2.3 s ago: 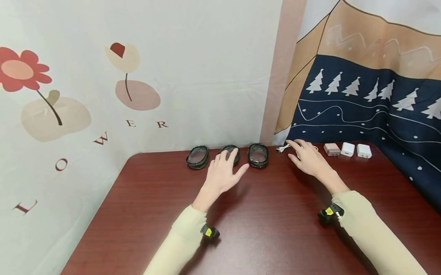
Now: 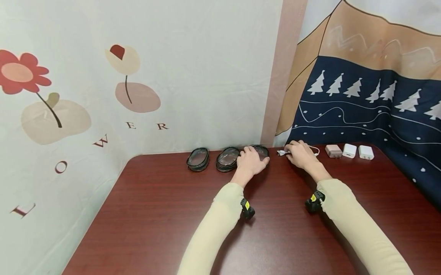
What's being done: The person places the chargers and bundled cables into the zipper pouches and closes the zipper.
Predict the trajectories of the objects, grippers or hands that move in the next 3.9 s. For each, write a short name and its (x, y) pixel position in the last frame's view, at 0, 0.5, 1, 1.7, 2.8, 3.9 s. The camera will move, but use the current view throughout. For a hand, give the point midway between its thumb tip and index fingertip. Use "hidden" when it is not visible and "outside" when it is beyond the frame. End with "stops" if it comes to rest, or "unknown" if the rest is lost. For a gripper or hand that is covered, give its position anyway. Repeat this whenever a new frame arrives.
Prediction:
clear zipper pouch with black trim: (261, 154) (261, 154) (261, 154) (258, 156) (255, 157) (257, 164)
bundled white cable: (283, 152) (283, 153) (284, 154) (286, 154) (280, 151) (273, 155)
left hand: (253, 152) (255, 153) (254, 154) (251, 154) (248, 154) (247, 159)
right hand: (282, 153) (282, 155) (283, 156) (285, 157) (278, 155) (268, 156)

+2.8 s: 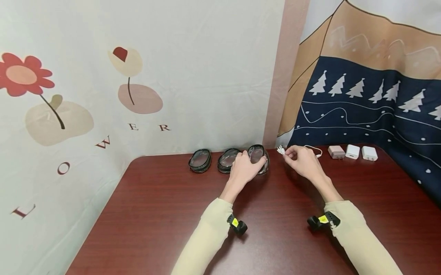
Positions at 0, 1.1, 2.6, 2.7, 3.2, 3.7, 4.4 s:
clear zipper pouch with black trim: (258, 158) (259, 165) (256, 170) (257, 170) (259, 171) stops
bundled white cable: (283, 152) (275, 156) (272, 165) (271, 166) (268, 167) stops
left hand: (250, 155) (249, 160) (243, 165) (243, 165) (248, 168) stops
right hand: (281, 156) (270, 157) (267, 166) (266, 168) (264, 168) (263, 169) (261, 172)

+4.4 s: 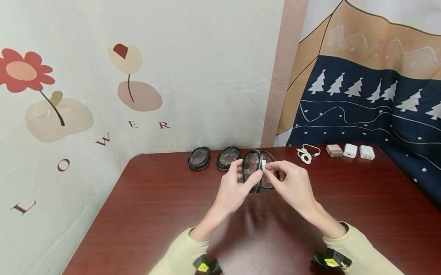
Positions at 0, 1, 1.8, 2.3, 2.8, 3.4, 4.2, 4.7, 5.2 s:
bundled white cable: (264, 166) hidden (262, 183) (260, 184) (260, 185) stops
right hand: (260, 170) (259, 176) (257, 174) (265, 164) (274, 155) (289, 140) (309, 130) (323, 129) (331, 133)

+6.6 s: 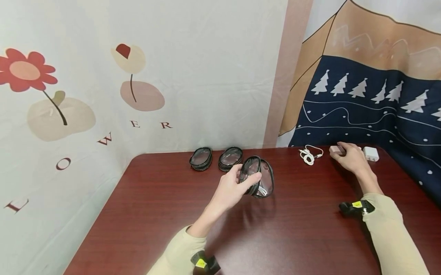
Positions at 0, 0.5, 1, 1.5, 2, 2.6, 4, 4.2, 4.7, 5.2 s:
clear zipper pouch with black trim: (257, 176) (257, 176) (256, 176) (254, 174) (253, 173) stops
bundled white cable: (263, 190) (261, 189) (261, 189) (259, 187) (258, 186) stops
pink charger block: (337, 151) (337, 151) (337, 153) (337, 154) (337, 150) (331, 143) (307, 139) (304, 140) (295, 144) (285, 151)
left hand: (248, 171) (247, 170) (247, 170) (245, 169) (243, 167) (241, 165) stops
right hand: (331, 148) (331, 151) (332, 152) (332, 153) (331, 150) (325, 144) (302, 142) (299, 142) (289, 146) (280, 153)

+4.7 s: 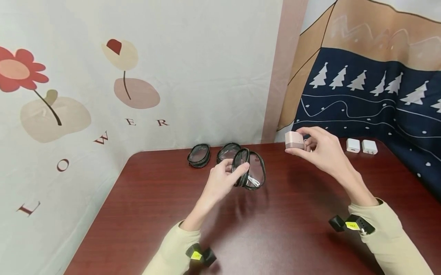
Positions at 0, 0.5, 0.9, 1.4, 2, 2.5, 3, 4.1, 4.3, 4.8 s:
bundled white cable: (254, 182) (254, 182) (255, 183) (257, 184) (258, 185) (260, 188) (261, 188) (260, 189) (259, 188) (256, 186)
pink charger block: (294, 141) (285, 148) (277, 153) (269, 160) (263, 167) (263, 170) (263, 171) (261, 170) stops
right hand: (288, 142) (279, 150) (272, 155) (264, 162) (256, 170) (253, 173) stops

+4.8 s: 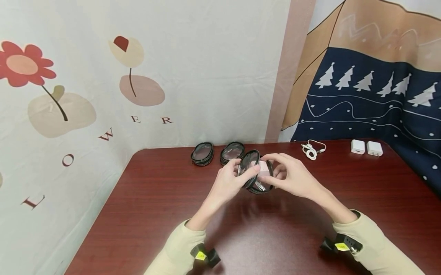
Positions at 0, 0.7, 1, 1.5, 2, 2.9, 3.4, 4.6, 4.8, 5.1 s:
clear zipper pouch with black trim: (256, 172) (253, 172) (252, 171) (255, 174) (255, 172) (257, 175) (256, 178) (240, 156) stops
bundled white cable: (260, 186) (256, 186) (254, 188) (253, 182) (255, 182) (258, 186) (257, 189) (245, 163) stops
pink charger block: (262, 169) (254, 166) (252, 167) (256, 170) (258, 168) (257, 169) (256, 172) (238, 152) stops
left hand: (246, 165) (246, 168) (248, 170) (251, 171) (244, 162) (250, 174) (250, 176) (232, 154) (230, 153) (234, 154)

